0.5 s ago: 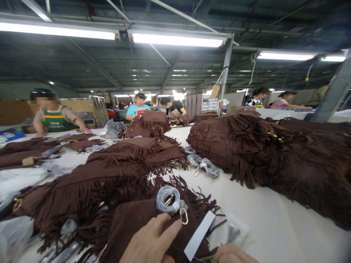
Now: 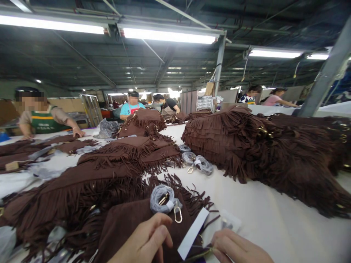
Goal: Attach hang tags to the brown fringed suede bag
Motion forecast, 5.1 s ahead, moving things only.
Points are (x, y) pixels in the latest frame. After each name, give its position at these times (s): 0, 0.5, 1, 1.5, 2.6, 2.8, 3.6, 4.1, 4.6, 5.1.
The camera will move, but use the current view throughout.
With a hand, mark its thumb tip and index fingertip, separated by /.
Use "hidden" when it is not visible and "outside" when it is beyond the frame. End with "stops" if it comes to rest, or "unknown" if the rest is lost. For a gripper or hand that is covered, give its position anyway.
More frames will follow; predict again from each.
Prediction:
brown fringed suede bag: (137, 225) (145, 212) stops
coiled strap in plastic wrap: (163, 199) (163, 199) (163, 199) (167, 196) (167, 190) (168, 191) (161, 191) (157, 188) (158, 192) (158, 196)
left hand: (166, 231)/(175, 235) (163, 236)/(160, 252) (156, 218)/(154, 231) (169, 207)/(175, 205) (172, 191)/(177, 194) (168, 192)/(172, 198) (167, 193)/(174, 195) (162, 186)/(167, 188) (166, 192)/(173, 192) (174, 189)/(176, 196)

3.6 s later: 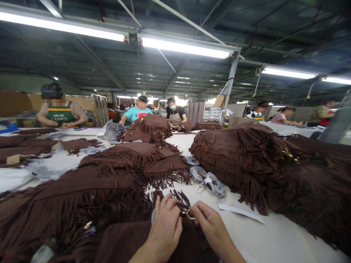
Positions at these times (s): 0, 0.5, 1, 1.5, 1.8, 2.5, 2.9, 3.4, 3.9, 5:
brown fringed suede bag: (151, 245) (151, 245) (152, 244) (150, 245) (151, 250) outside outside (163, 259) (161, 249) (161, 247)
coiled strap in plastic wrap: (167, 213) (162, 208) (164, 214) (164, 220) (172, 230) (162, 243) (171, 259) outside outside outside
left hand: (175, 217)/(183, 220) (170, 206)/(175, 211) (174, 216)/(183, 217) (184, 214)/(187, 224) (176, 204)/(177, 214) outside outside (121, 244)/(115, 262) (117, 232)/(111, 245) outside/(123, 259)
right hand: (193, 205)/(196, 218) (180, 220)/(189, 246) (182, 223)/(189, 248) (181, 223)/(187, 242) (191, 230)/(194, 233) (188, 225)/(196, 222) (198, 218)/(203, 222) outside outside outside

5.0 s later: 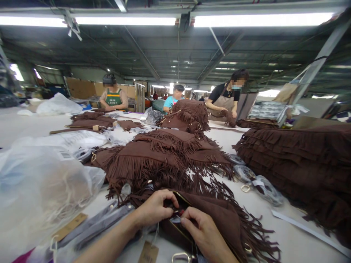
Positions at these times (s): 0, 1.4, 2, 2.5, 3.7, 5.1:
coiled strap in plastic wrap: (202, 259) (202, 259) (202, 259) (202, 259) (202, 259) outside
left hand: (170, 214)/(178, 211) (172, 212)/(176, 215) (172, 203)/(175, 212) (171, 204)/(174, 212) (181, 227)/(178, 232) outside
right hand: (182, 218)/(186, 228) (187, 225)/(185, 228) (196, 231)/(199, 241) (186, 238)/(183, 246) outside outside

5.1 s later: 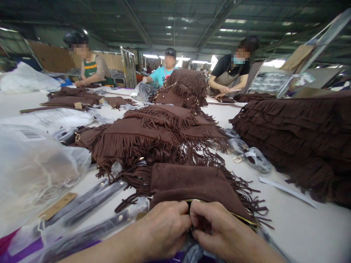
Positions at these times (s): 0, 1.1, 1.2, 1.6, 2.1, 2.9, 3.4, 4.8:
brown fringed suede bag: (195, 190) (194, 188) (194, 187) (195, 184) stops
coiled strap in plastic wrap: (192, 254) (197, 234) (197, 233) (197, 232) (191, 231) (186, 230) (186, 230) (188, 224)
left hand: (183, 235)/(192, 232) (176, 220)/(182, 226) (175, 220)/(182, 226) (170, 222)/(187, 220) (174, 204)/(180, 210) stops
right hand: (204, 233)/(201, 231) (204, 229)/(196, 232) (204, 229)/(196, 233) (195, 205)/(197, 215) (190, 200)/(189, 201) (182, 201)/(185, 209) (185, 205)/(185, 216) (186, 205)/(189, 217)

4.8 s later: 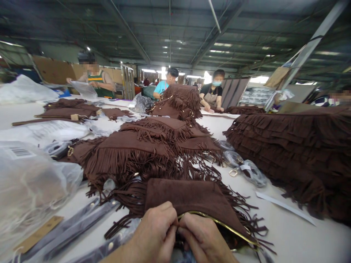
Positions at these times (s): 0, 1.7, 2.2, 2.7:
brown fringed suede bag: (189, 202) (190, 210) (188, 214) (182, 200)
coiled strap in plastic wrap: (183, 256) hidden (192, 232) hidden
brown cardboard hang tag: hidden hidden outside (137, 258)
left hand: (172, 228)/(173, 235) (161, 230)/(174, 219) (170, 210)/(173, 223) (163, 222)/(162, 237)

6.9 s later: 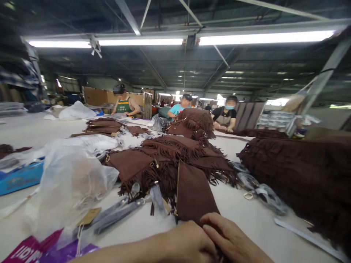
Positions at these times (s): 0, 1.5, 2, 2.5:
brown fringed suede bag: (195, 196) (210, 214) (175, 193) (175, 193)
left hand: (213, 257)/(212, 250) (153, 209)/(156, 203) (85, 206)/(98, 204) (54, 244)/(69, 238)

